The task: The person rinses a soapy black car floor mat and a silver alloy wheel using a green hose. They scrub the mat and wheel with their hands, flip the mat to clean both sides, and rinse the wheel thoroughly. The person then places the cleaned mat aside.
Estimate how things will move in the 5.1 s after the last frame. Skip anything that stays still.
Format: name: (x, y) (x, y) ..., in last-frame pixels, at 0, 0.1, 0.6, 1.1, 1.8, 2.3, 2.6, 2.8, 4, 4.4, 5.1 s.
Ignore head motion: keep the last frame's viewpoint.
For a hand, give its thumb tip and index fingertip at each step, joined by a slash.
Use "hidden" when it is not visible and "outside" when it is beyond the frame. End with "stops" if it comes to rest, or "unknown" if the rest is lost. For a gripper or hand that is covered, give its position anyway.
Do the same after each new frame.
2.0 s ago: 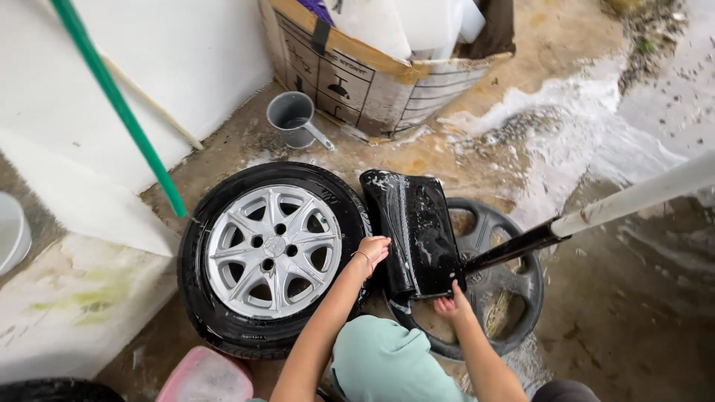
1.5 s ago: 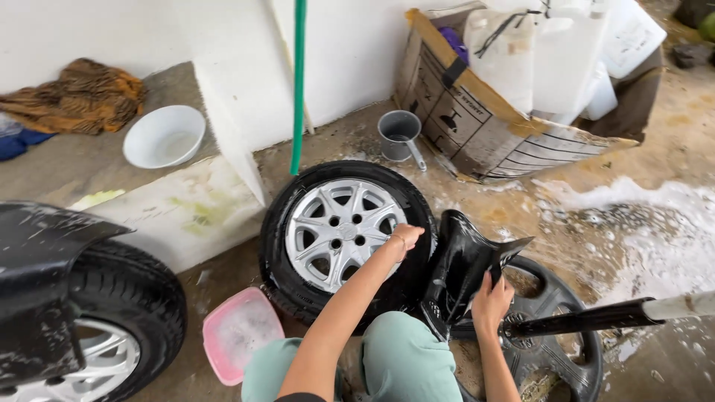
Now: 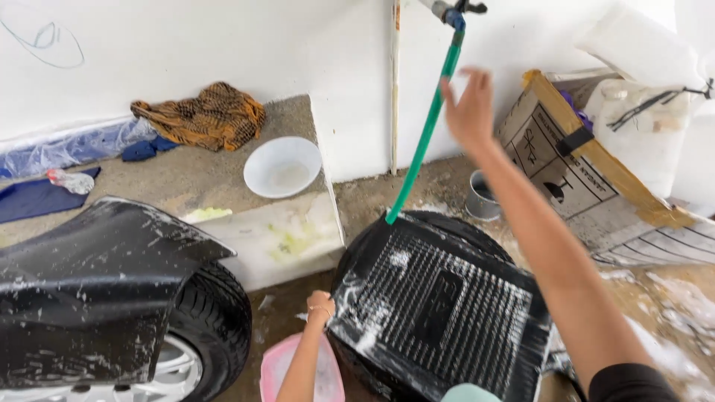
black rubber car floor mat: (441, 307) (440, 301) (432, 298) (436, 304) (431, 300) (438, 310) (437, 309) (437, 308) (443, 310) (437, 297) (397, 272)
green hose: (429, 128) (429, 128) (429, 128) (429, 128) (424, 138) (409, 165) (406, 173) (407, 173) (425, 147) (423, 145) (422, 155)
left hand: (330, 300)/(332, 298) (329, 297)/(331, 302) (353, 249)/(359, 253) (356, 275)/(351, 265) (349, 302)/(347, 273) (349, 283)/(347, 276) (349, 279)/(350, 269) (357, 271)/(357, 262) (366, 260)/(359, 261) (365, 243)/(360, 242) (336, 232)/(333, 239)
right hand: (441, 82)/(459, 74) (462, 31)/(481, 18) (478, 11)/(482, 18) (393, 197)/(404, 190) (389, 188)/(398, 187) (378, 208)/(383, 210) (371, 214)/(375, 216) (371, 216)/(375, 218) (387, 213)/(389, 213) (380, 211)/(384, 207) (395, 204)/(400, 201)

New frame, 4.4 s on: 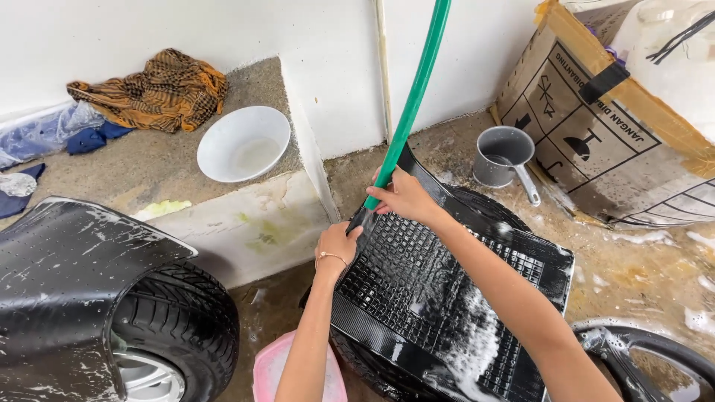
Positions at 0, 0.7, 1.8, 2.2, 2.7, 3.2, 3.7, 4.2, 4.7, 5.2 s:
black rubber car floor mat: (447, 290) (394, 269) (353, 220) (354, 221) (331, 215) (337, 244) (352, 222) (374, 254) (374, 263) (370, 276)
green hose: (416, 95) (416, 111) (403, 125) (422, 116) (431, 112) (430, 116) (406, 123) (401, 124) (406, 121) (420, 121)
left hand: (357, 227)/(351, 226) (315, 219)/(314, 227) (286, 166)/(283, 165) (276, 183)/(272, 181) (283, 181)/(283, 178) (361, 286)/(367, 272) (399, 254)/(412, 229) (435, 273)/(450, 250) (427, 288)/(442, 263) (386, 335)/(406, 305)
right hand: (368, 188)/(373, 182) (388, 178)/(394, 173) (364, 192)/(367, 184) (398, 175)/(403, 168) (409, 172)/(417, 164) (410, 170)/(415, 167) (367, 186)/(371, 185) (359, 189)/(362, 187) (368, 186)/(371, 184) (396, 179)/(399, 180)

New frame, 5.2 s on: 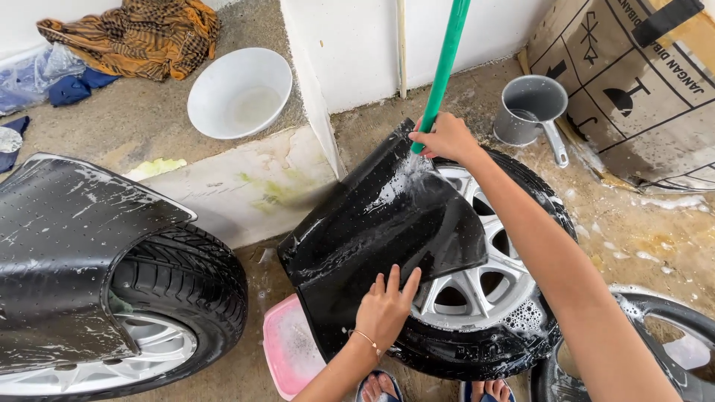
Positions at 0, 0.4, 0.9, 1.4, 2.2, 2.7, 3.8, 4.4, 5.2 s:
black rubber car floor mat: (380, 240) (401, 249) (406, 239) (412, 249) (416, 272) (423, 283) (426, 274) (430, 266) (426, 234)
green hose: (445, 65) (407, 76) (379, 88) (421, 74) (447, 69) (427, 73) (431, 80) (367, 105) (465, 231)
left hand: (395, 299)/(417, 271) (440, 322)/(461, 295) (435, 291)/(460, 269) (440, 317)/(466, 296) (441, 371)/(459, 351) (385, 245)/(354, 196) (381, 239)/(375, 199) (388, 229)/(376, 196) (409, 258)/(404, 250)
right hand: (411, 134)/(414, 136) (378, 139)/(379, 141) (368, 146)/(370, 147) (395, 138)/(396, 141) (436, 124)/(440, 135) (412, 137)/(410, 135) (437, 137)/(439, 140) (389, 158)/(391, 155) (408, 242)/(419, 248)

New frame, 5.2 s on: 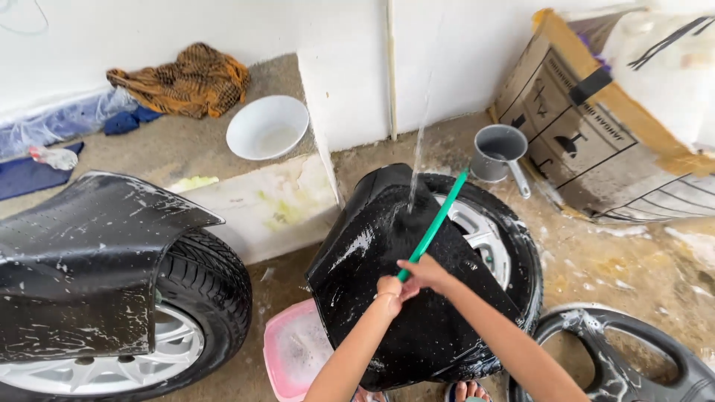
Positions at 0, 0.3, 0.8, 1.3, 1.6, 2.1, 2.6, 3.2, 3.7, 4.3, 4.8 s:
black rubber car floor mat: (397, 274) (397, 274) (397, 274) (397, 274) (397, 274) (407, 274) (409, 276) (427, 237) (484, 209) (467, 318) (455, 305)
green hose: (435, 226) (438, 218) (445, 171) (445, 171) (445, 171) (445, 171) (468, 252) (502, 259) stops
left hand: (399, 278)/(395, 272) (394, 247)/(392, 247) (445, 42)/(450, 62) (446, 36)/(450, 30) (406, 188)/(401, 188) (369, 234)/(361, 228) (328, 249)/(318, 272) (426, 143)/(426, 125) (549, 252)/(573, 232) (458, 319)/(439, 317) (383, 302)/(354, 314)
right hand: (398, 259)/(408, 266) (422, 209)/(425, 221) (456, 27)/(449, 24) outside (444, 199)/(427, 198) (471, 266)/(449, 248) (443, 291)/(456, 271) (470, 228)/(471, 220) (568, 205)/(585, 174) (555, 279)/(556, 279) (543, 250)/(533, 243)

